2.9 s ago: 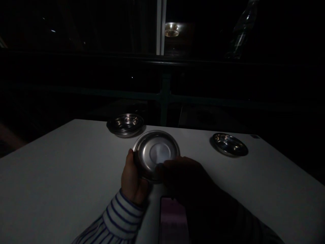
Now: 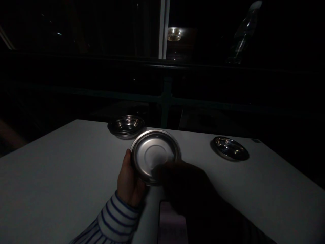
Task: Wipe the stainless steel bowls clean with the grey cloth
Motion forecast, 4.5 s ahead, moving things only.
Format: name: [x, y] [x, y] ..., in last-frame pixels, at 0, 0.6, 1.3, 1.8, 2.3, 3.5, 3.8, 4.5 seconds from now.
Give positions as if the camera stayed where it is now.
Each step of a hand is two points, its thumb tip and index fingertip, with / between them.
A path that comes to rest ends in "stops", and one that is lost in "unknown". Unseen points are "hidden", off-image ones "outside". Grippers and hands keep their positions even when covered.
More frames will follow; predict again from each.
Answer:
stainless steel bowl: [156, 157] [164, 165] [164, 165] [164, 167] [164, 166] [163, 166] [164, 166] [165, 165]
left hand: [136, 150]/[145, 145] [146, 149]/[156, 148] [146, 152]/[155, 152] [145, 153]/[155, 154] [146, 152]/[155, 153] [145, 152]/[156, 151] stops
right hand: [166, 182]/[159, 174] [180, 165]/[175, 155] [173, 171]/[169, 167] [168, 174]/[166, 169] [166, 179]/[161, 172] [171, 168]/[168, 162] [170, 169]/[168, 160] [168, 177]/[163, 172]

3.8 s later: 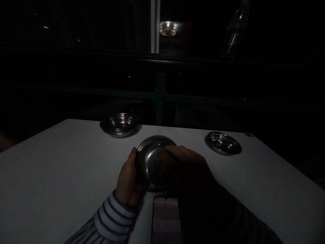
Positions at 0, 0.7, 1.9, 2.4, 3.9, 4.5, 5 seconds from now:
stainless steel bowl: [158, 163] [159, 162] [157, 159] [153, 157] [153, 158] [154, 159] [160, 164]
grey cloth: hidden hidden hidden [159, 168] [164, 165] [166, 162] [164, 159]
left hand: [140, 150]/[151, 149] [140, 148]/[150, 148] [135, 148]/[147, 144] [132, 148]/[144, 143] [132, 148]/[143, 144] [134, 148]/[145, 145] [141, 150]/[153, 149]
right hand: [163, 165]/[161, 157] [161, 174]/[156, 169] [157, 180]/[154, 178] [162, 175]/[159, 174] [167, 170]/[167, 171] [172, 165]/[169, 165] [164, 168]/[160, 158]

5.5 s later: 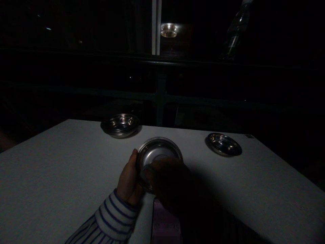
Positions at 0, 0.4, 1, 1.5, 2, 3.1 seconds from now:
grey cloth: [148, 174] [151, 165] [156, 152] [165, 145] [158, 155] [166, 148]
left hand: [142, 152]/[153, 153] [145, 154]/[156, 153] [145, 153]/[153, 149] [140, 151]/[149, 147] [141, 152]/[150, 147] [143, 152]/[155, 160]
right hand: [156, 177]/[148, 169] [150, 185]/[142, 175] [156, 168]/[152, 152] [170, 156]/[162, 142] [160, 170]/[153, 154] [163, 163]/[163, 149]

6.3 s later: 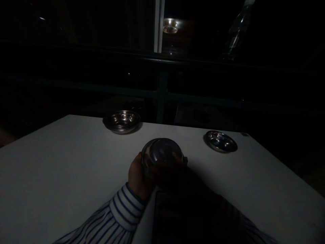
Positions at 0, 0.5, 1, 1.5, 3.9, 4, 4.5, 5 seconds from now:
stainless steel bowl: [162, 159] [164, 157] [163, 153] [161, 153] [166, 157] [167, 157] [162, 158] [165, 160]
grey cloth: [151, 170] [152, 168] [153, 168] [160, 164] [151, 170] [152, 168] [157, 163] [157, 163]
right hand: [158, 180]/[149, 174] [160, 182]/[149, 174] [162, 178]/[152, 171] [165, 171]/[159, 162] [157, 186]/[147, 174] [159, 182]/[150, 169] [164, 173]/[157, 160] [164, 171]/[158, 155]

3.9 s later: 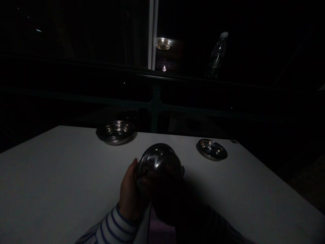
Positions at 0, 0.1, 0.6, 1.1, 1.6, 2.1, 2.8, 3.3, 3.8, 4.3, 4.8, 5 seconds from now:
stainless steel bowl: [159, 168] [160, 169] [156, 169] [158, 171] [157, 169] [160, 172] [161, 173] [161, 170] [162, 176] [164, 177] [159, 167] [158, 163]
grey cloth: [144, 183] [146, 180] [150, 175] [151, 175] [151, 175] [151, 169] [151, 168] [146, 179] [173, 155] [156, 163] [146, 187] [147, 183]
left hand: [144, 160]/[151, 159] [145, 160]/[153, 160] [141, 161]/[147, 158] [144, 162]/[151, 156] [141, 160]/[150, 154] [145, 163]/[151, 160] [144, 159]/[155, 167] [138, 157]/[151, 165] [144, 160]/[156, 174] [145, 159]/[159, 167] [144, 158]/[150, 159] [142, 158]/[149, 151]
right hand: [150, 200]/[140, 187] [152, 195]/[143, 182] [158, 186]/[150, 171] [158, 183]/[151, 167] [158, 186]/[152, 170] [156, 184]/[151, 168] [155, 178]/[151, 164] [149, 194]/[141, 181] [172, 166]/[169, 153] [159, 174]/[155, 162] [152, 194]/[144, 183] [156, 192]/[145, 182]

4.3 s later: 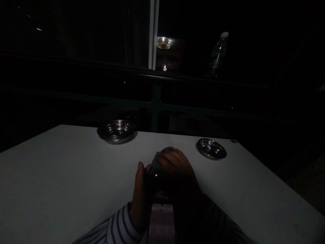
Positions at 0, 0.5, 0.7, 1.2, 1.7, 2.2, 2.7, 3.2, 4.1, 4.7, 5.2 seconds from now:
stainless steel bowl: [164, 175] [160, 165] [158, 162] [161, 167] [166, 174] [158, 168] [162, 170] [159, 167] [162, 172] [167, 170] [162, 169]
grey cloth: [156, 161] [147, 185] [148, 181] [181, 153] [160, 166] [155, 172] [177, 157] [146, 180] [152, 167] [199, 158] [194, 160]
left hand: [145, 158]/[160, 165] [145, 156]/[151, 158] [142, 157]/[150, 149] [145, 158]/[151, 155] [145, 166]/[148, 161] [143, 160]/[151, 156] [145, 160]/[152, 158] [144, 160]/[152, 156] [147, 160]/[152, 160] [150, 161]/[155, 158] [146, 160]/[155, 156]
right hand: [159, 172]/[155, 161] [153, 191]/[144, 181] [156, 190]/[145, 180] [182, 165]/[176, 147] [162, 174]/[158, 159] [159, 181]/[155, 165] [179, 168]/[178, 148] [153, 192]/[146, 177] [156, 178]/[152, 160] [208, 149]/[193, 148] [196, 155]/[190, 151]

